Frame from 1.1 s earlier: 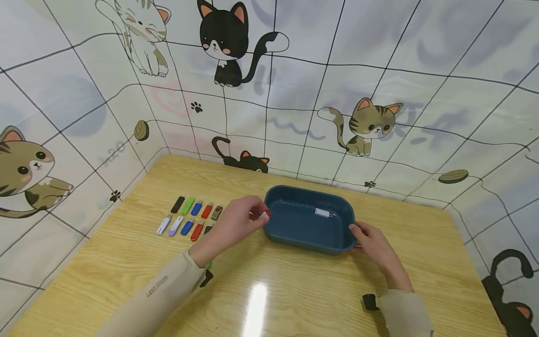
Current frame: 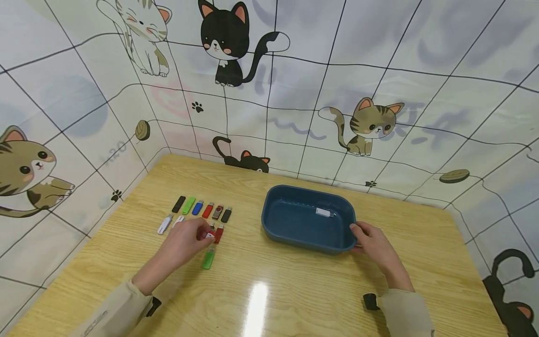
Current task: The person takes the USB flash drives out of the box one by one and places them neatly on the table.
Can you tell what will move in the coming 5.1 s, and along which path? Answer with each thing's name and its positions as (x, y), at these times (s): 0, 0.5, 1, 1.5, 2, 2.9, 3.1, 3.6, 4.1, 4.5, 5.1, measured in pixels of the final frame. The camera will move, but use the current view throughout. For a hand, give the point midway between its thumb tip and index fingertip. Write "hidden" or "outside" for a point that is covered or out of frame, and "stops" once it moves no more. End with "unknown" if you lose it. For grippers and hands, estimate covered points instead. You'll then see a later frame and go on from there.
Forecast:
red and white USB flash drive: (210, 235) (203, 246) (201, 247) (201, 249) hidden hidden hidden hidden hidden hidden hidden
left hand: (214, 238) (206, 249) (205, 251) (205, 252) (207, 244) (300, 225) (313, 226) (336, 223) (342, 218) (339, 221) (334, 214)

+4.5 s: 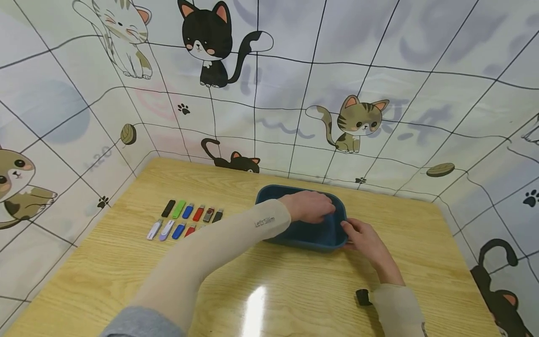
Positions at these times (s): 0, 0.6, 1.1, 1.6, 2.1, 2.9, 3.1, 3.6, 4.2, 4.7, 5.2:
white USB flash drive: hidden hidden hidden hidden hidden (300, 207) (292, 210) (263, 217) (224, 225) (200, 243) (184, 252)
left hand: (330, 218) (325, 212) (323, 215) (323, 215) (320, 211) (305, 208) (298, 211) (268, 218) (228, 227) (205, 244) (188, 256)

